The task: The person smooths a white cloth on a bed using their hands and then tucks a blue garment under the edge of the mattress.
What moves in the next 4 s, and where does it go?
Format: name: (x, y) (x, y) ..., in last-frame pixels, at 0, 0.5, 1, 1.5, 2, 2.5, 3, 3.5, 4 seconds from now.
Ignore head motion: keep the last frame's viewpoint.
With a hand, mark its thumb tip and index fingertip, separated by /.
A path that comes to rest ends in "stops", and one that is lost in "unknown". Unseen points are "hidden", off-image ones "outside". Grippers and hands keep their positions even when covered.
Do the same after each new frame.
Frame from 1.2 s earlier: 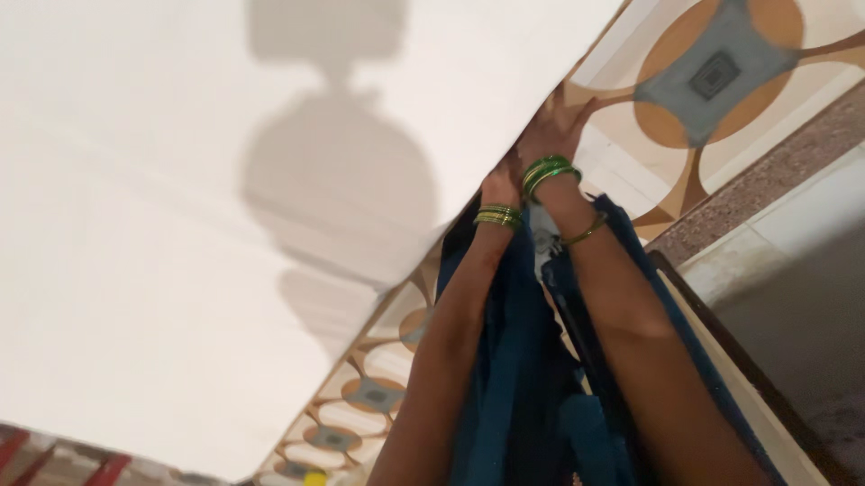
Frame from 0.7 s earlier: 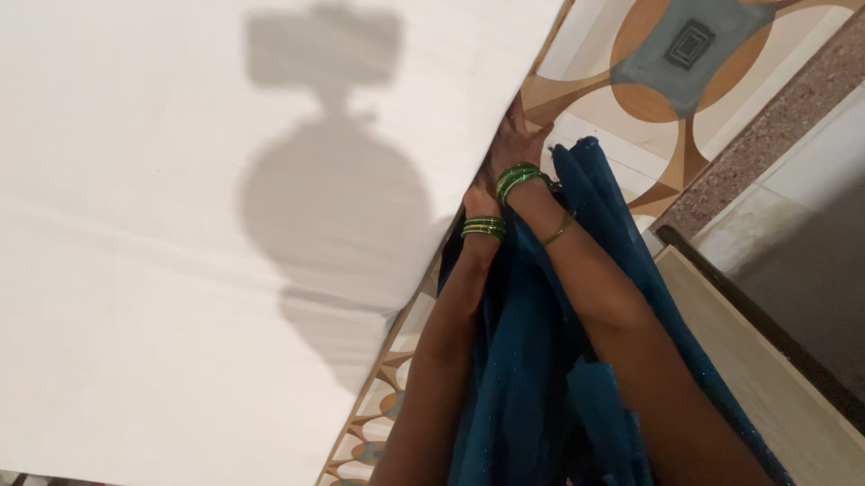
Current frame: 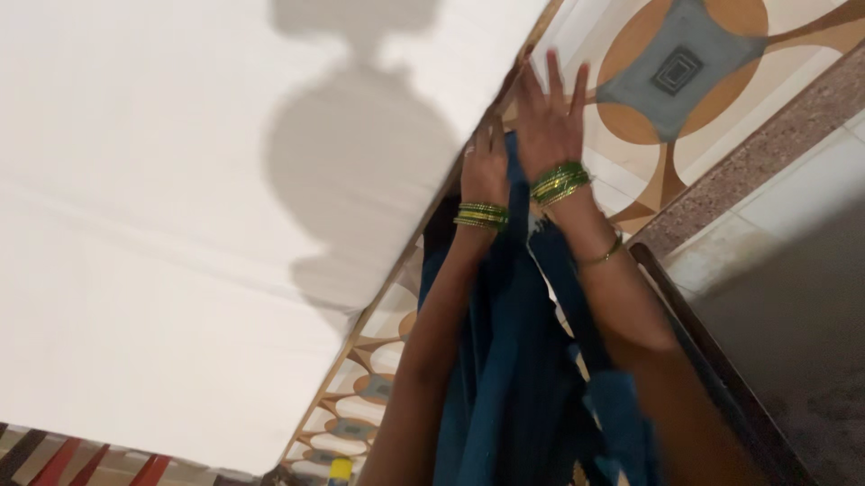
white bedsheet: (223, 203) (223, 196) (227, 195) (223, 201) (232, 192) (239, 197) (257, 181) (292, 162) (299, 176)
left hand: (508, 146)/(489, 108) (509, 124)/(493, 95) (488, 134)/(477, 114) (490, 143)/(475, 126) (488, 141)/(485, 122) (490, 143)/(488, 132) (488, 167)/(477, 141) (540, 107)/(542, 57) (563, 97)/(544, 77)
right hand: (522, 106)/(522, 69) (489, 92)/(500, 42) (481, 118)/(480, 71) (473, 117)/(472, 75) (560, 53)/(567, 14) (554, 46)/(555, 31) (555, 65)/(546, 44) (568, 53)/(578, 27) (565, 62)/(569, 56)

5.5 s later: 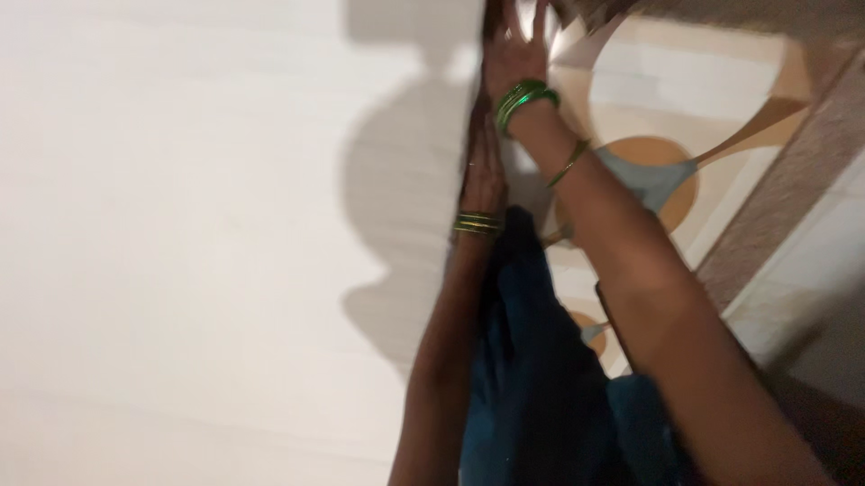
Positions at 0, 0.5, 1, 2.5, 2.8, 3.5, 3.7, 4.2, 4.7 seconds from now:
white bedsheet: (230, 236) (254, 219) (244, 238) (280, 213) (289, 218) (309, 246) (313, 256) (330, 256) (313, 254)
left hand: (481, 158)/(476, 119) (490, 151)/(488, 114) (512, 149)/(486, 101) (545, 62)/(575, 15) (504, 148)/(489, 121) (508, 148)/(506, 128) (508, 150)/(509, 133) (499, 142)/(499, 126) (430, 192)/(413, 182)
right hand: (493, 69)/(493, 45) (493, 53)/(477, 19) (507, 91)/(488, 40) unknown

